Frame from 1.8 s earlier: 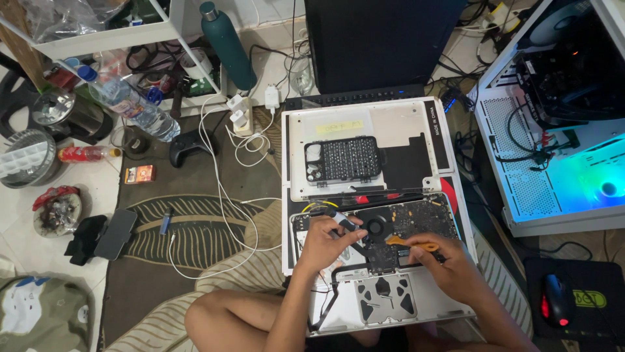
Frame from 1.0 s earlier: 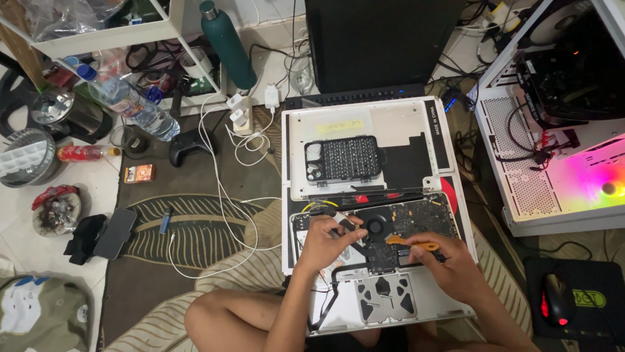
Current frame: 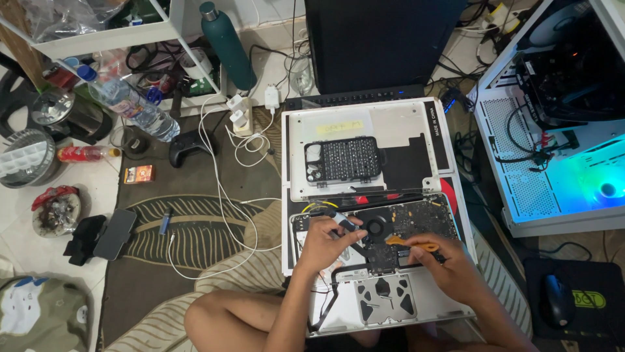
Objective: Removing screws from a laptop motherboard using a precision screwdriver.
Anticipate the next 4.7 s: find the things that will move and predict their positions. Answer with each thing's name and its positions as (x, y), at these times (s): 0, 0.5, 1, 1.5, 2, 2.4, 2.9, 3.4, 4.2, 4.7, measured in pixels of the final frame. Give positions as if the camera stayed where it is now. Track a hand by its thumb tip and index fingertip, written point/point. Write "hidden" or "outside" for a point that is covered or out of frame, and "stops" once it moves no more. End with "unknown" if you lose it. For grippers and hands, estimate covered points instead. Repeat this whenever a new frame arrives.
right hand: (416, 252)/(407, 246) (416, 252)/(406, 246) (416, 253)/(406, 245) (416, 251)/(407, 244) (414, 252)/(406, 249) (410, 250)/(404, 255) (404, 253)/(396, 258) (405, 253)/(396, 252) stops

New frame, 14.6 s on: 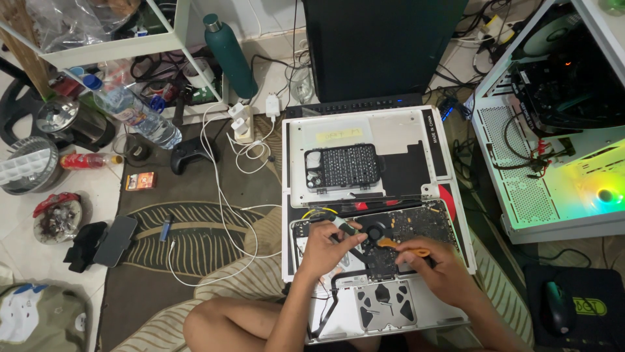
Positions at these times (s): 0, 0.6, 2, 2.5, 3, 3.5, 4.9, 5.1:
small orange-handled brush: (401, 247) (404, 251) (396, 249) (399, 258) (395, 268) (396, 274) (414, 251) (415, 254)
left hand: (362, 239)/(340, 250) (361, 238)/(338, 249) (350, 225)/(352, 225) (351, 226)/(354, 224) (351, 225)/(354, 223) (352, 226)/(350, 231) (352, 226)/(354, 225) (352, 227)/(355, 224)
right hand: (406, 258)/(399, 251) (411, 252)/(402, 252) (401, 254)/(395, 254) (402, 262)/(397, 261) (401, 273)/(394, 273) (398, 274)/(394, 278) (420, 255)/(415, 258) (423, 255)/(417, 257)

